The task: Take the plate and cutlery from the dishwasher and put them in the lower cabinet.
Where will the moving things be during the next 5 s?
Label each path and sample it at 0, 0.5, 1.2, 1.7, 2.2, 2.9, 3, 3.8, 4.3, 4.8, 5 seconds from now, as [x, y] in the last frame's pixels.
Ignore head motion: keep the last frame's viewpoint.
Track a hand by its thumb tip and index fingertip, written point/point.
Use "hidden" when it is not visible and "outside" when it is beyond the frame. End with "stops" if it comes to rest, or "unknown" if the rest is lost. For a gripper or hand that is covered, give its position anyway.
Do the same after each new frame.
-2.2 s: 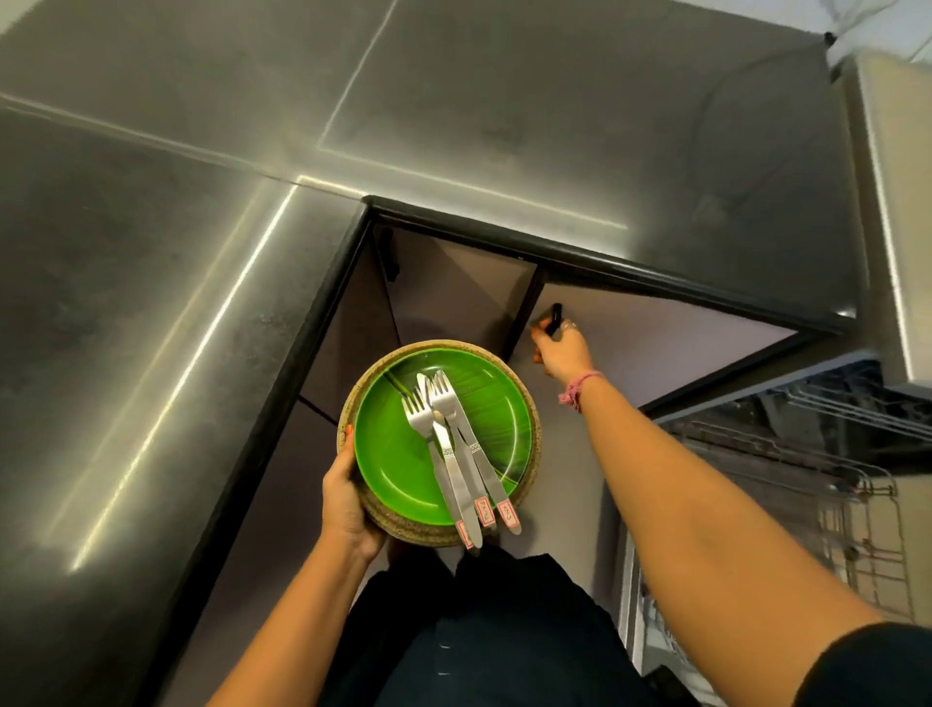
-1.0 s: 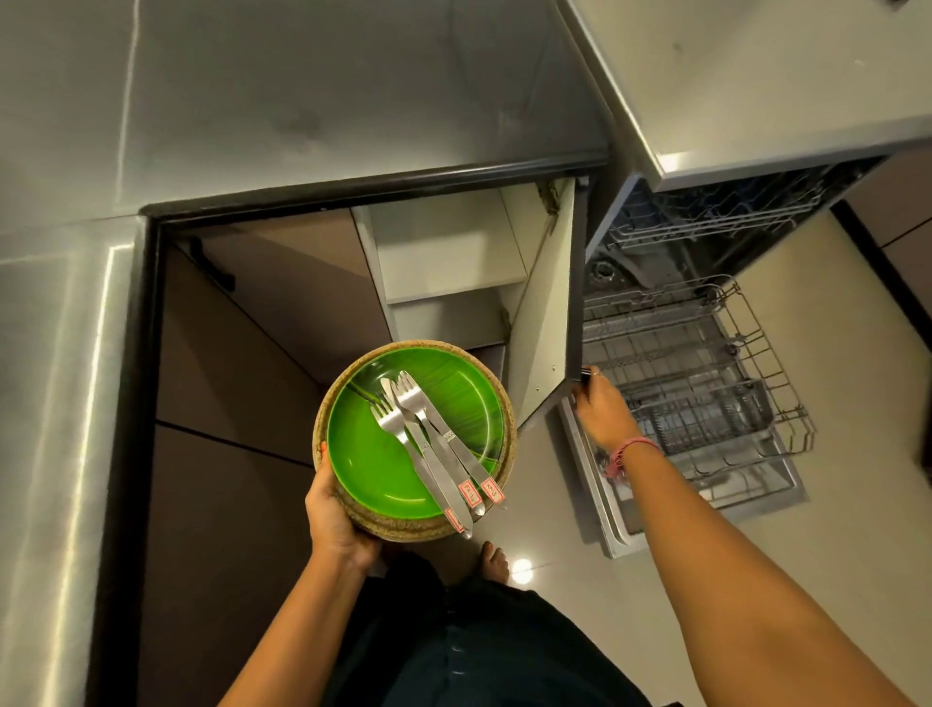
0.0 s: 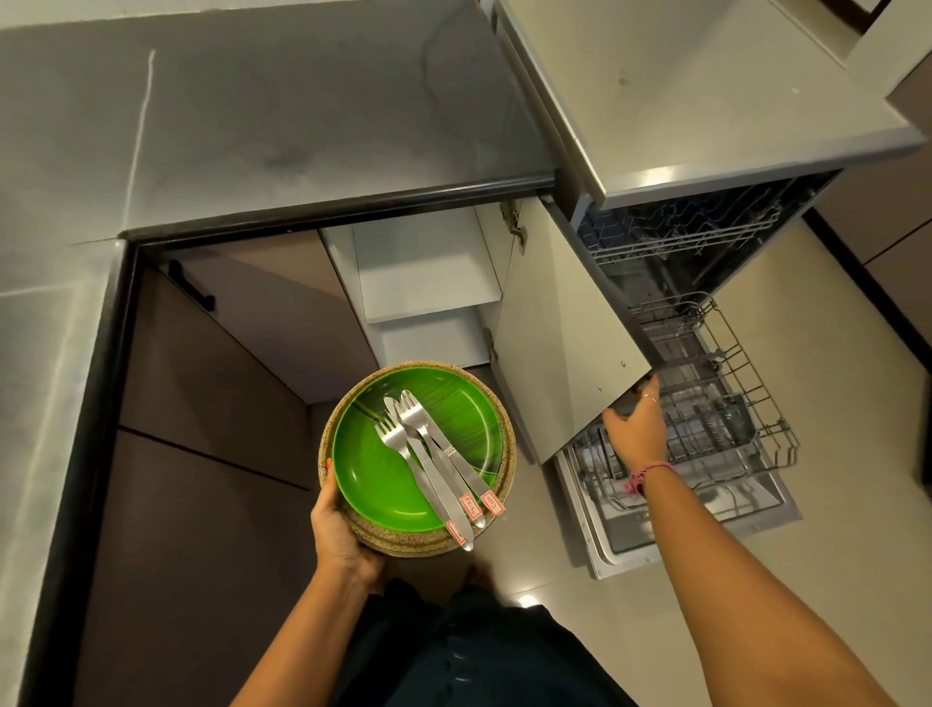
stack of plates with green top plate: [418, 455] [409, 434] [371, 344] [379, 317] [417, 296] [414, 268] [408, 265] [407, 264] [406, 267] stops
steel fork: [424, 481] [420, 457] [374, 329] [445, 256] hidden hidden hidden hidden hidden hidden hidden
steel fork: [451, 452] [445, 428] [387, 316] hidden hidden hidden hidden hidden hidden hidden hidden
cabinet door with black handle: [565, 332] [524, 309] stops
left hand: [345, 461]/[368, 450] [343, 440]/[371, 428] [316, 338]/[334, 322] [329, 311]/[345, 301] [366, 277]/[393, 282] [371, 266]/[369, 269] [373, 259]/[369, 261] [381, 268]/[354, 262] [380, 264]/[358, 262] [428, 314]/[418, 298] [445, 321]/[441, 307]
right hand: [605, 410]/[647, 369] [459, 367]/[473, 380] [387, 347]/[399, 331] [424, 283]/[448, 287] [446, 269]/[457, 283] [443, 255]/[447, 258] [439, 254]/[443, 254] [430, 254]/[437, 261] [434, 254]/[439, 265] [472, 263]/[452, 264] [460, 273]/[443, 276]

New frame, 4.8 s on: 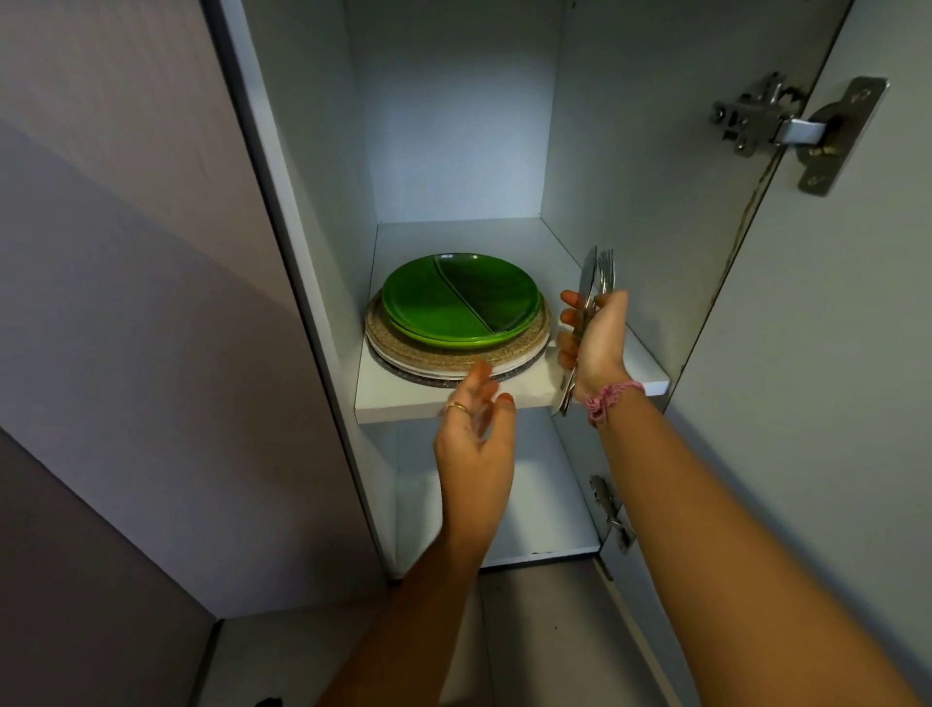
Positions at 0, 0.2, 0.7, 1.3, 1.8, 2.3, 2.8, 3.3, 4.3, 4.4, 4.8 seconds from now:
steel fork: hidden hidden [534, 343] [625, 273] [567, 318] [563, 322] [574, 341] stops
steel table knife: hidden hidden hidden [499, 343] [501, 355] [521, 353] [545, 358] [605, 310] [582, 325] [592, 334] [592, 334]
steel table knife: hidden hidden hidden [492, 343] [494, 351] [505, 348] [518, 345] [530, 350] [539, 368] [547, 368] [566, 371]
steel fork: hidden hidden hidden [484, 340] [482, 355] [489, 350] [499, 349] [501, 354] [511, 353] [518, 351] [531, 360]
left hand: [508, 398]/[485, 356] [550, 418]/[539, 385] [539, 423]/[555, 427] [499, 407]/[526, 404] [500, 413]/[524, 406] [513, 405]/[531, 396] [528, 405]/[548, 387] [529, 408]/[543, 392] [539, 415]/[555, 395] [548, 414]/[564, 395] [567, 416]/[585, 395]
right hand: [607, 297]/[560, 300] [582, 314]/[544, 315] [522, 361]/[505, 366] [619, 294]/[602, 327] [581, 336]/[579, 333] [581, 328]/[583, 322] [531, 399]/[527, 388] [606, 330]/[596, 331] [606, 339]/[599, 344] [591, 379]/[586, 386] [575, 446]/[585, 433]

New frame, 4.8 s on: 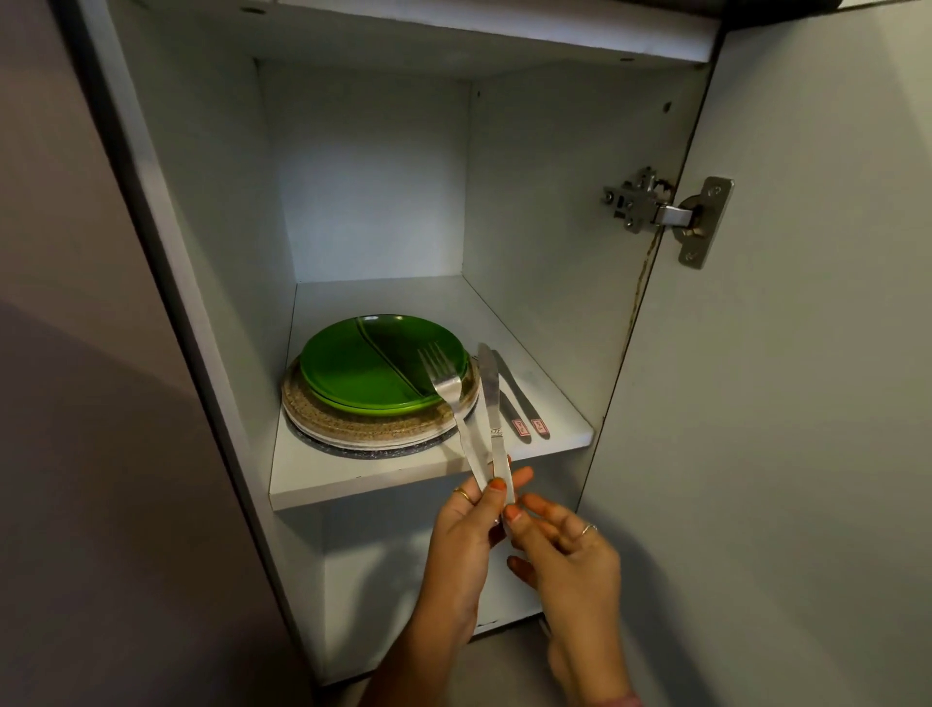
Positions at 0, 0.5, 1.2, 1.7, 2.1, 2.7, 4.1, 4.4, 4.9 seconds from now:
steel table knife: [497, 434] [538, 383] [526, 386] stops
steel fork: [462, 424] [458, 444] [468, 437] [486, 433] [538, 377] [549, 386] [558, 340] stops
cabinet door with black handle: [779, 401] [779, 401] [779, 401] [779, 401] [779, 401] [779, 401] [779, 401] [779, 401] [930, 463]
left hand: [501, 480]/[518, 456] [500, 485]/[505, 463] [503, 482]/[515, 468] [520, 483]/[542, 475] [527, 488]/[538, 486] [516, 496]/[540, 503] [450, 406]/[523, 459] unknown
right hand: [511, 512]/[521, 496] [568, 410]/[560, 404] [557, 417]/[550, 408] [517, 526]/[513, 505] [555, 421]/[557, 415] [577, 405]/[570, 415] [756, 188]/[720, 205] unknown

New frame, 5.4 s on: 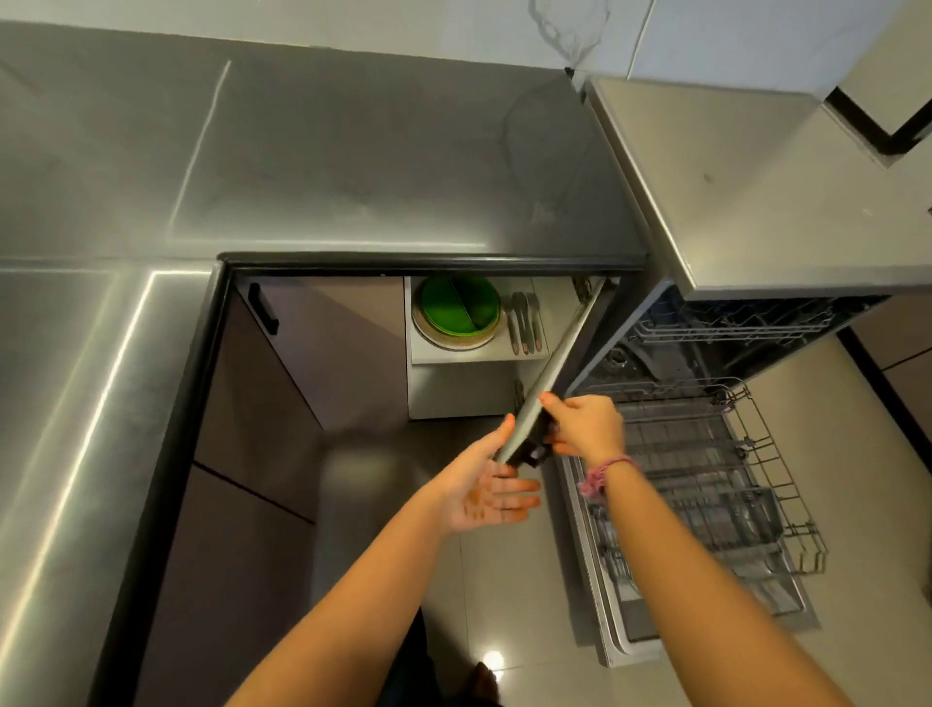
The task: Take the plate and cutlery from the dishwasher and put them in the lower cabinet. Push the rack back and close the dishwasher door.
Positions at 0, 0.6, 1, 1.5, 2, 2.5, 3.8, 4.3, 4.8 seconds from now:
cabinet door with black handle: [553, 379] [538, 333] [539, 339] [529, 345] [493, 354] stops
left hand: [519, 420]/[529, 476] [397, 240]/[431, 281] [408, 216]/[421, 253] [423, 232]/[420, 256] [455, 355]/[457, 362] [567, 544]/[572, 540] outside [826, 593]/[844, 595] [753, 573]/[755, 573]
right hand: [541, 397]/[545, 426] [464, 269]/[454, 297] [451, 231]/[447, 259] [452, 240]/[450, 255] [536, 363]/[525, 368] [674, 533]/[657, 530] outside [893, 586]/[895, 589] [784, 570]/[769, 571]

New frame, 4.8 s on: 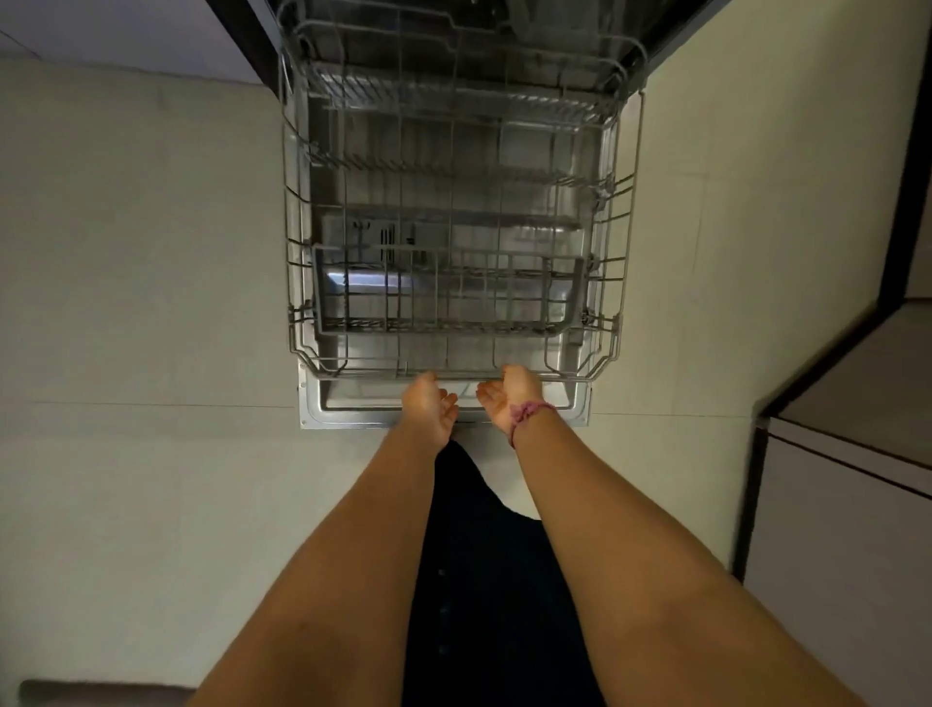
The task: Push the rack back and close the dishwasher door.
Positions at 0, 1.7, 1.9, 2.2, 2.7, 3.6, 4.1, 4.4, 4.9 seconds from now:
wire dishwasher rack with cutlery basket: [459, 211] outside outside outside stops
steel dishwasher door: [451, 262] [451, 262] [451, 262] [451, 262] [451, 262] [458, 268] [478, 266] [499, 190] [528, 28]
left hand: [435, 374]/[445, 374] outside outside [411, 48]/[429, 39] [386, 407]/[389, 400] [349, 445]/[388, 429] [290, 443]/[367, 416] [245, 289]/[337, 292] unknown
right hand: [501, 376]/[487, 372] outside [498, 8]/outside [490, 70]/[489, 58] [481, 396]/[474, 385] [509, 446]/[464, 427] [576, 426]/[520, 407] [642, 317]/[572, 320] outside/[673, 53]

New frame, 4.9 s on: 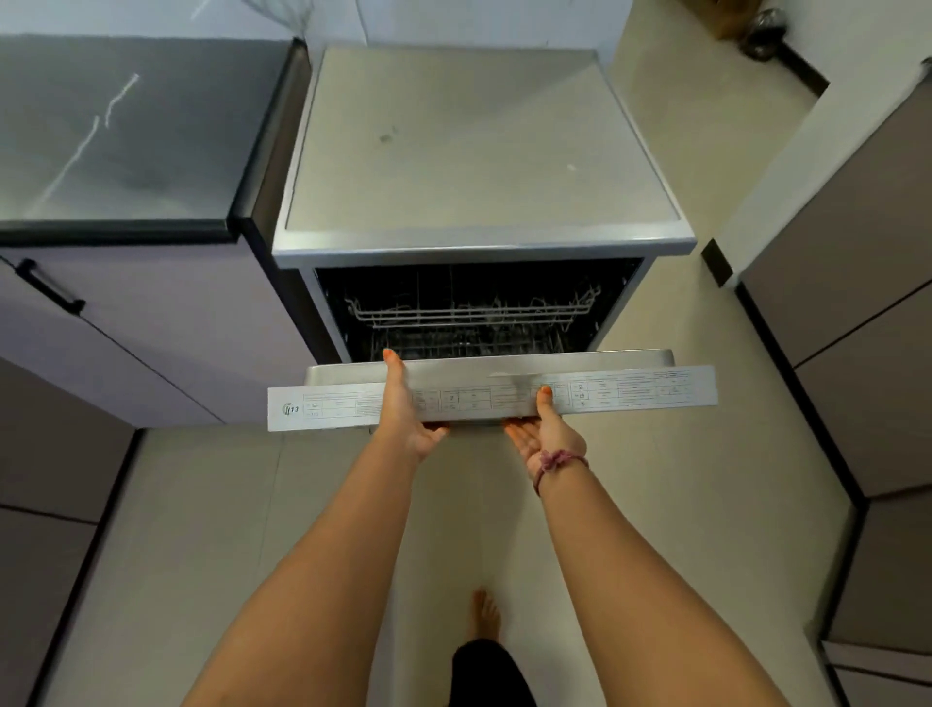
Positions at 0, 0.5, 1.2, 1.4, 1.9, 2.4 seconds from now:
steel dishwasher door: [488, 394] [474, 344] [464, 340] stops
left hand: [398, 342]/[419, 385] [407, 234]/[416, 273] [412, 240]/[394, 267] [412, 242]/[394, 267] [416, 246]/[394, 265] [415, 239]/[412, 255]
right hand: [537, 386]/[525, 411] [525, 264]/[509, 297] [490, 237]/[498, 258] [489, 238]/[500, 258] [491, 240]/[495, 257] [488, 240]/[492, 256]

